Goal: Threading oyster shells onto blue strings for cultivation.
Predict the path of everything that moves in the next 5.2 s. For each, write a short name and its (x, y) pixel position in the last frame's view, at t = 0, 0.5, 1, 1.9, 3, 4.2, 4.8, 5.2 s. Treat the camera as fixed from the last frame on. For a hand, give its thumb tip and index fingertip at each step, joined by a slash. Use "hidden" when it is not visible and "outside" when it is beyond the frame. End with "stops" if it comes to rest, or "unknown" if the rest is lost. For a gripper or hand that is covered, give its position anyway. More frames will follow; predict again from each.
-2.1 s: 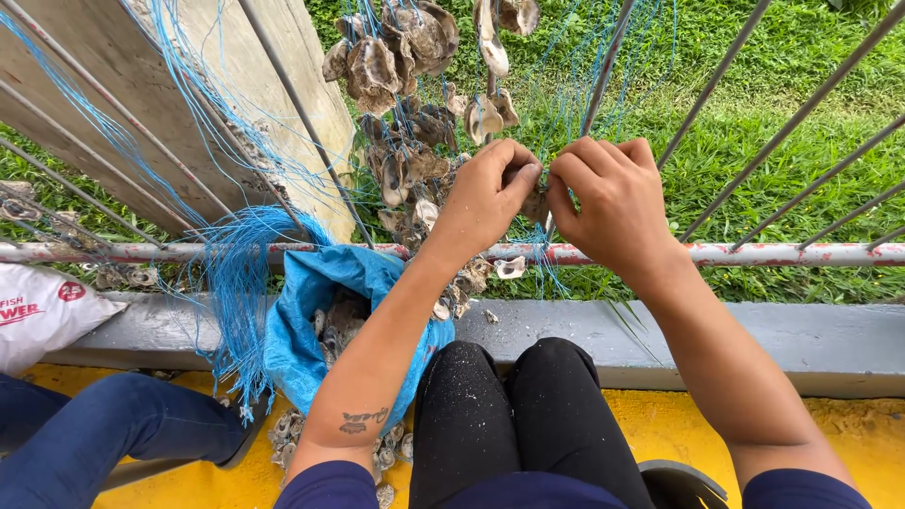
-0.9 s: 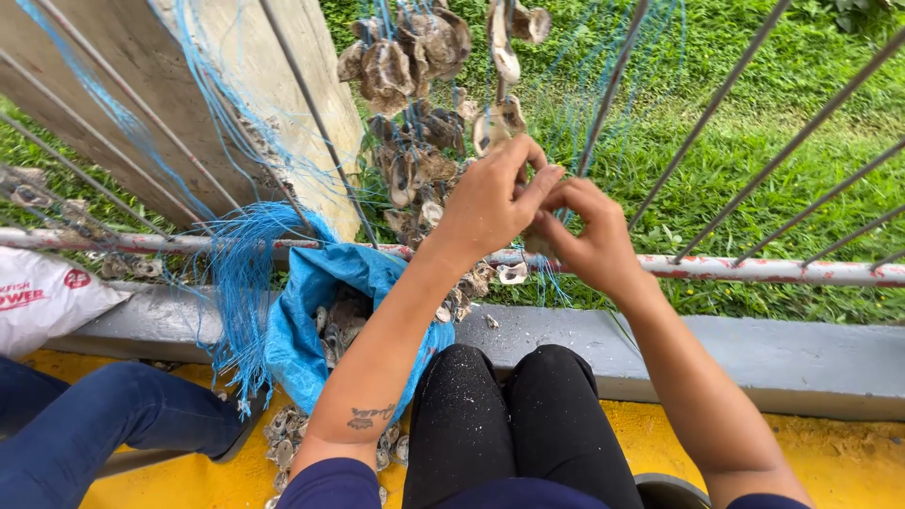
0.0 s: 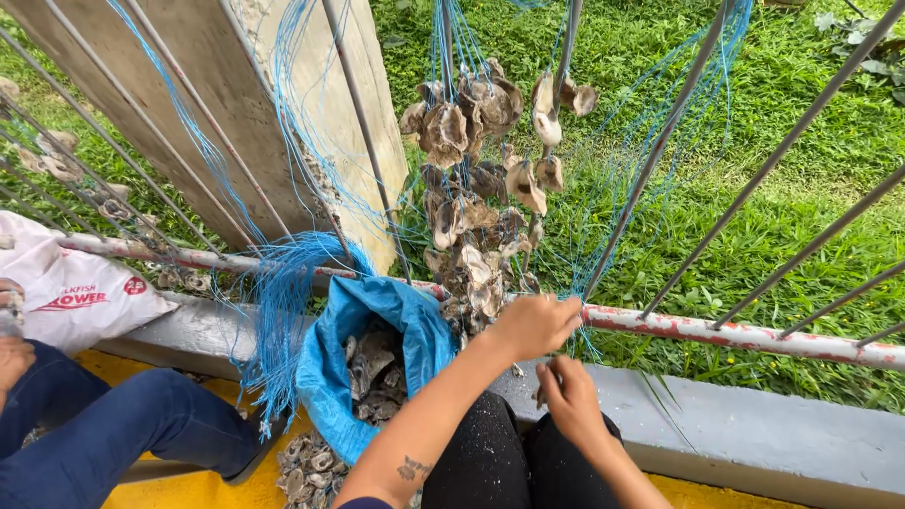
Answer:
blue string: (547, 358) (545, 313) hidden hidden hidden hidden hidden hidden
blue string: hidden hidden hidden outside hidden (664, 412) (699, 314) (731, 225)
left hand: (579, 317)/(567, 310) (561, 379)/(559, 375) (543, 403)/(544, 390) (444, 428)/(440, 400) (440, 438)/(439, 418) (433, 411)/(429, 396) (495, 403)/(476, 368) (417, 366)/(417, 364)
right hand: (543, 369)/(549, 374) (537, 407)/(537, 392) (522, 388)/(523, 377) (550, 5)/(553, 7) (699, 29)/(679, 50) (669, 448)/(666, 443) (831, 441)/(822, 435) (847, 445)/(809, 426)

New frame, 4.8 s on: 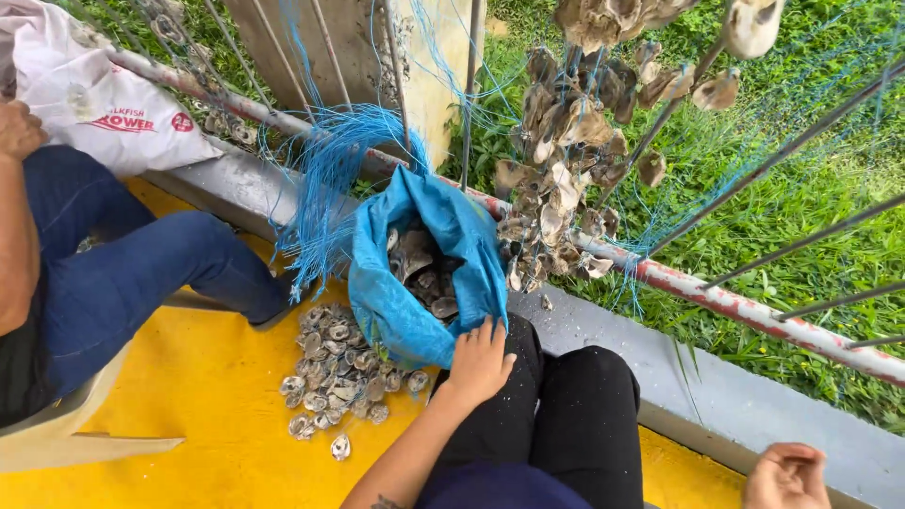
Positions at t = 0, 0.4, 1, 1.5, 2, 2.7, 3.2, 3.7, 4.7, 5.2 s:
blue string: (740, 314) (814, 232) (776, 384) (723, 340) (734, 212) (637, 283) (640, 275) (638, 265) (671, 238) (674, 188)
tan oval oyster shell: hidden hidden hidden (412, 253) (479, 171) (544, 201) (538, 188) (540, 201) (652, 221) (687, 255)
left hand: (512, 357)/(499, 319) (435, 302)/(435, 300) (434, 306)/(435, 289) (405, 254)/(405, 259) (470, 191)/(474, 190) (541, 228)/(533, 191) (539, 204)/(511, 171) (541, 189)/(548, 163) (647, 203)/(644, 177) (690, 232)/(684, 194)
right hand: (831, 463)/(824, 456) (857, 475)/(823, 448) (817, 467)/(816, 463) (833, 450)/(831, 458) (818, 352)/(818, 355) (659, 308)/(664, 300) (662, 304)/(666, 298) (667, 288)/(668, 281) (687, 268)/(689, 261) (744, 236)/(714, 210)

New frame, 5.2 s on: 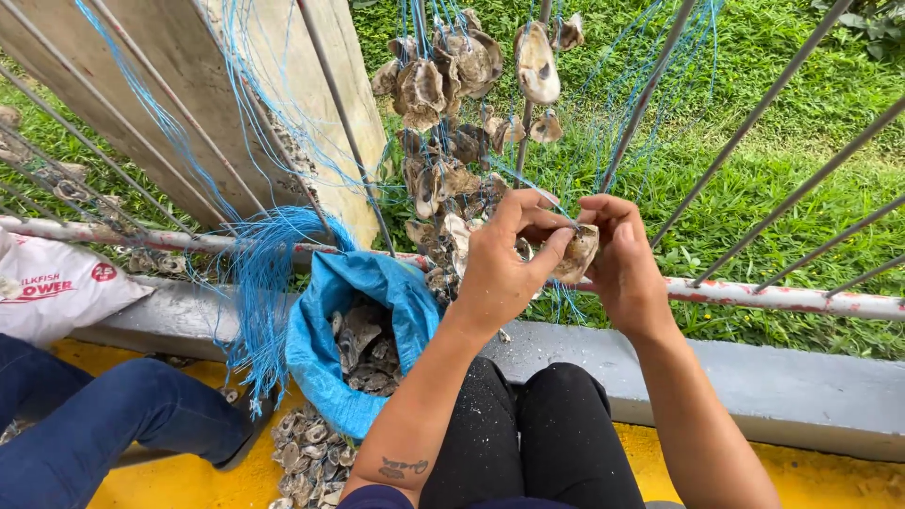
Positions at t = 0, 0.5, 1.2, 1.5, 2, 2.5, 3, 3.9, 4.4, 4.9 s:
blue string: (544, 198) (551, 203) (685, 227) (695, 223) (651, 192) (628, 170) (644, 117) (554, 4) outside outside
tan oval oyster shell: (574, 253) (585, 275) (566, 230) (552, 213) (563, 193) (563, 72) (552, 54) (551, 43) (552, 53) (538, 51)
left hand: (566, 233)/(549, 202) (597, 259)/(576, 230) (583, 223)/(579, 209) (568, 210)/(563, 197) (577, 187)/(574, 171) (571, 70)/(560, 52) (552, 47)/(545, 30) (556, 44)/(551, 25) (563, 43)/(555, 22) (544, 39)/(536, 17)
right hand: (615, 224)/(588, 207) (585, 240)/(587, 233) (614, 265)/(637, 197) (703, 231)/(696, 221) (661, 190)/(652, 184) (742, 224)/(722, 219) (778, 116)/(772, 114) outside outside (572, 5)/outside

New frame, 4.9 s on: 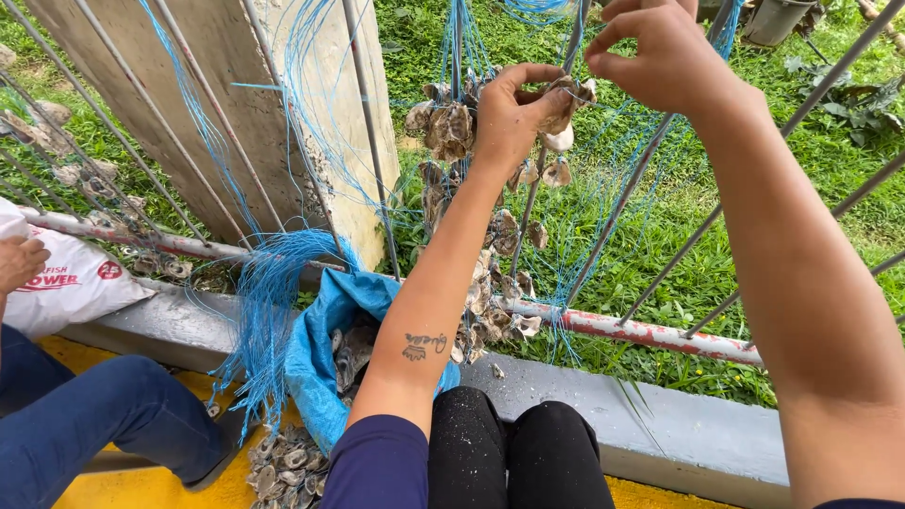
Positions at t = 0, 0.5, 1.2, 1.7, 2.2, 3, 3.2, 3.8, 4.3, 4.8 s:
blue string: (583, 49) (578, 64) (557, 183) (543, 224) (542, 243) (541, 250) (556, 243) (554, 220) (598, 319) (635, 248)
left hand: (567, 92)/(561, 73) (575, 95)/(569, 77) (573, 89)/(561, 77) (564, 87)/(553, 82) (561, 91)/(556, 85) (551, 122)/(541, 83) (558, 218)/(539, 192) (545, 260)/(566, 263) (526, 305)/(535, 295) (376, 358)/(379, 355)
right hand: (594, 66)/(593, 54) (588, 83)/(601, 81) (538, 286)/(541, 281) (534, 329)/(528, 317) (538, 353)/(529, 355) (541, 342)/(531, 343) (563, 311)/(548, 310) (585, 325)/(536, 310) (776, 297)/(737, 293) (748, 286)/(722, 303)

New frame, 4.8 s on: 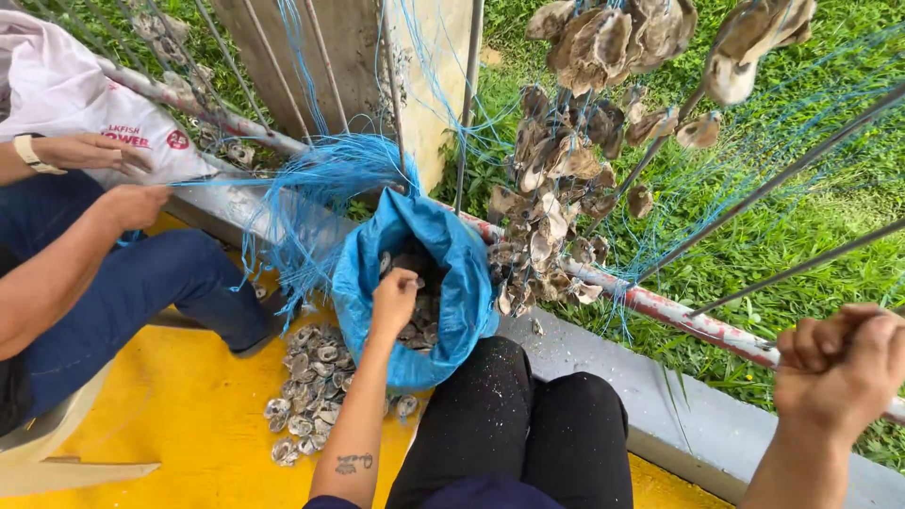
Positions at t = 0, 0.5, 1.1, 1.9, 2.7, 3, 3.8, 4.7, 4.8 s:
blue string: (756, 240) (847, 223) (886, 232) (868, 233) (797, 244) (805, 242) (804, 250) (768, 244) (754, 243)
white and tan oyster shell: hidden hidden hidden hidden hidden hidden hidden (503, 169) (521, 172)
left hand: (418, 284)/(421, 281) (434, 301)/(431, 298) (427, 278)/(417, 270) (427, 208)/(442, 211) (421, 293)/(419, 287) (450, 325)/(459, 305) (459, 318)/(456, 304) (487, 188)/(476, 169) (500, 184)/(493, 165)
right hand: (896, 321)/(851, 330) (847, 316)/(812, 325) (834, 325)/(819, 329) (825, 318)/(812, 325) (800, 324)/(785, 322) (806, 325)/(794, 318) (806, 329)/(792, 320) (783, 311)/(777, 299) (776, 308)/(770, 299)

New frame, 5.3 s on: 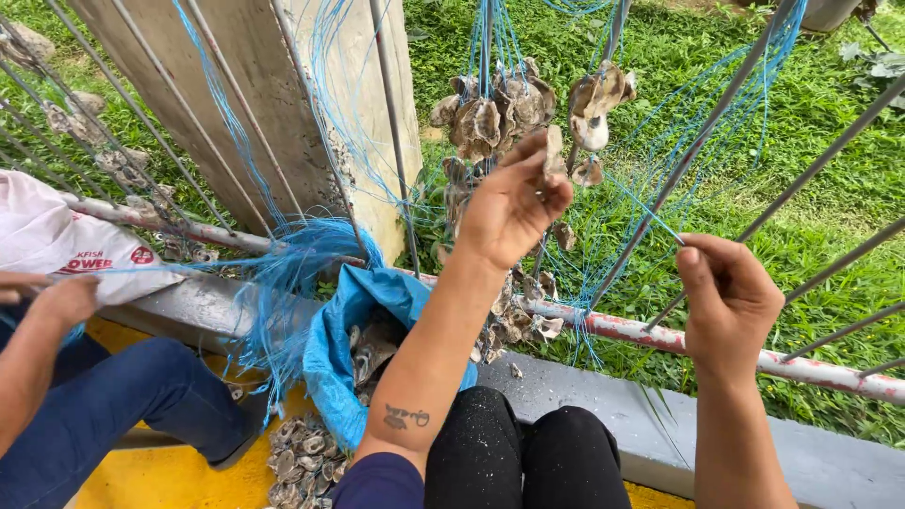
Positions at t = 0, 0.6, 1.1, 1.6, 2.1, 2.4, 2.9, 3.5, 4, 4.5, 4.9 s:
blue string: (648, 208) (660, 194) (664, 176) (649, 156) (590, 201) (597, 234) (714, 369) (676, 338) (599, 272) (649, 250) (653, 249)
white and tan oyster shell: (553, 153) (592, 137) (602, 118) (642, 152) (670, 227) (656, 256) (588, 278) (563, 220) (589, 204) (600, 217) (583, 174)
left hand: (536, 154)/(545, 136) (589, 145)/(621, 125) (596, 122)/(631, 104) (614, 131)/(635, 120) (634, 198)/(630, 165) (648, 262)/(645, 229) (589, 278)/(594, 272) (568, 216)/(559, 209) (593, 203)/(581, 195) (608, 212)/(597, 203) (586, 179)/(581, 160)
right hand: (688, 253)/(689, 239) (700, 233)/(701, 232) (704, 213)/(703, 212) (686, 197)/(689, 184) (641, 220)/(651, 208) (644, 249)/(648, 242) (685, 352)/(696, 350) outside (708, 286)/(626, 241) (629, 248)/(619, 240) (627, 243)/(613, 236)

